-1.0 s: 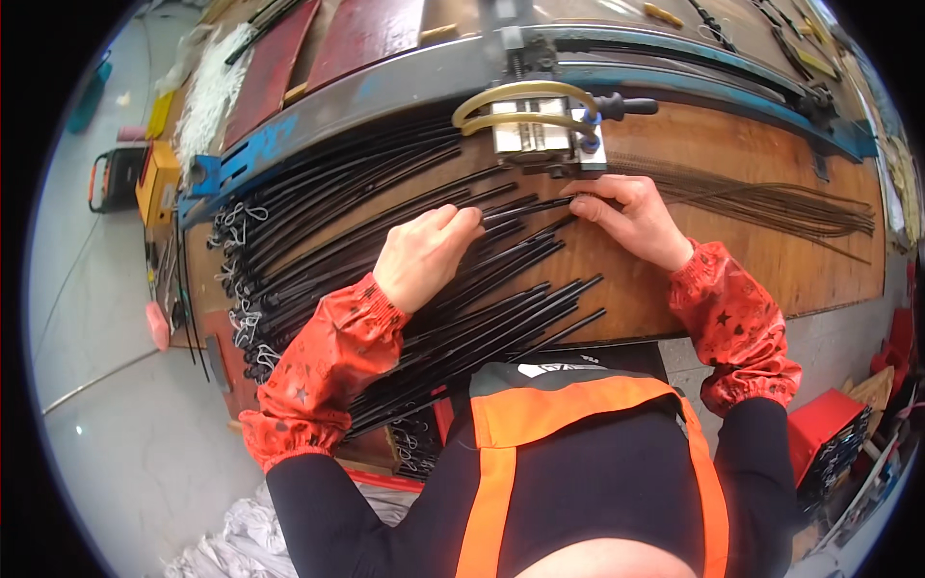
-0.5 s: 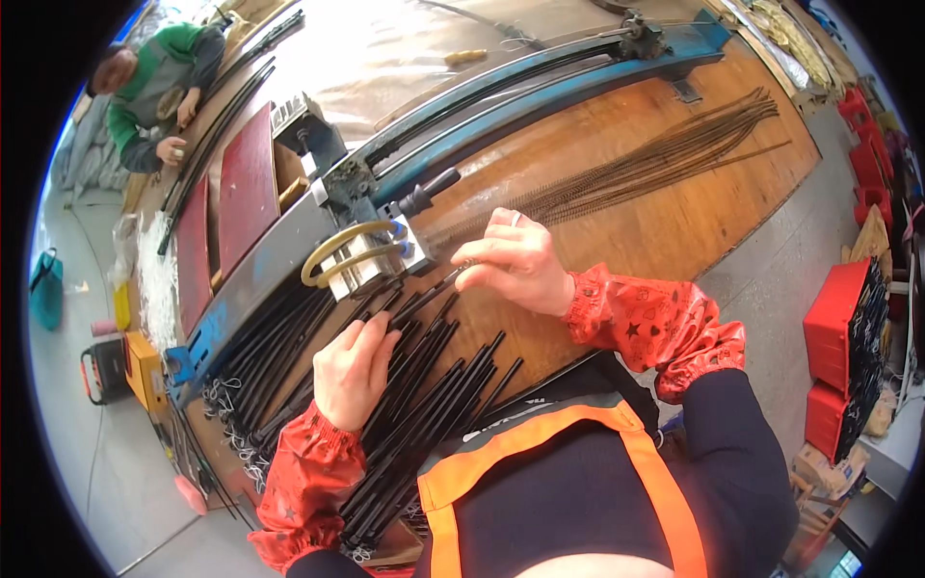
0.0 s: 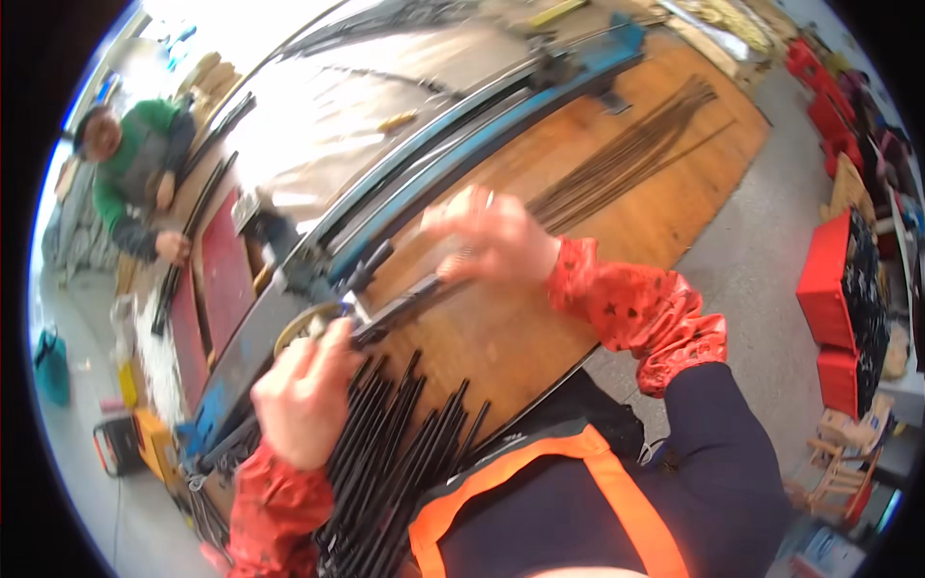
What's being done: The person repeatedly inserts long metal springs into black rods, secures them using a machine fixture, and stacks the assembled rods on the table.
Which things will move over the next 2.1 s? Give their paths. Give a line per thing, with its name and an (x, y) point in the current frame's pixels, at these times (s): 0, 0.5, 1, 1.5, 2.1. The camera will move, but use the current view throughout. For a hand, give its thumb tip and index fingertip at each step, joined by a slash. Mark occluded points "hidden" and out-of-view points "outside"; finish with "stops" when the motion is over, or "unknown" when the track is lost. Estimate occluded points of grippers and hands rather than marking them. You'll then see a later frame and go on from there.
black rod with metal clip end: (327, 350) (302, 269) (272, 274) (194, 335) (184, 398)
long thin metal spring: hidden (495, 200) (477, 171) (327, 166) (171, 192)
left hand: (344, 354)/(345, 316) (362, 250)/(384, 214) (302, 269)/(320, 223) (214, 297)/(204, 271) (188, 388)/(183, 384)
right hand: (441, 271)/(426, 222) (470, 186)/(455, 144) (480, 192)/(465, 167) (468, 163)/(457, 144) (252, 247)/(251, 246)

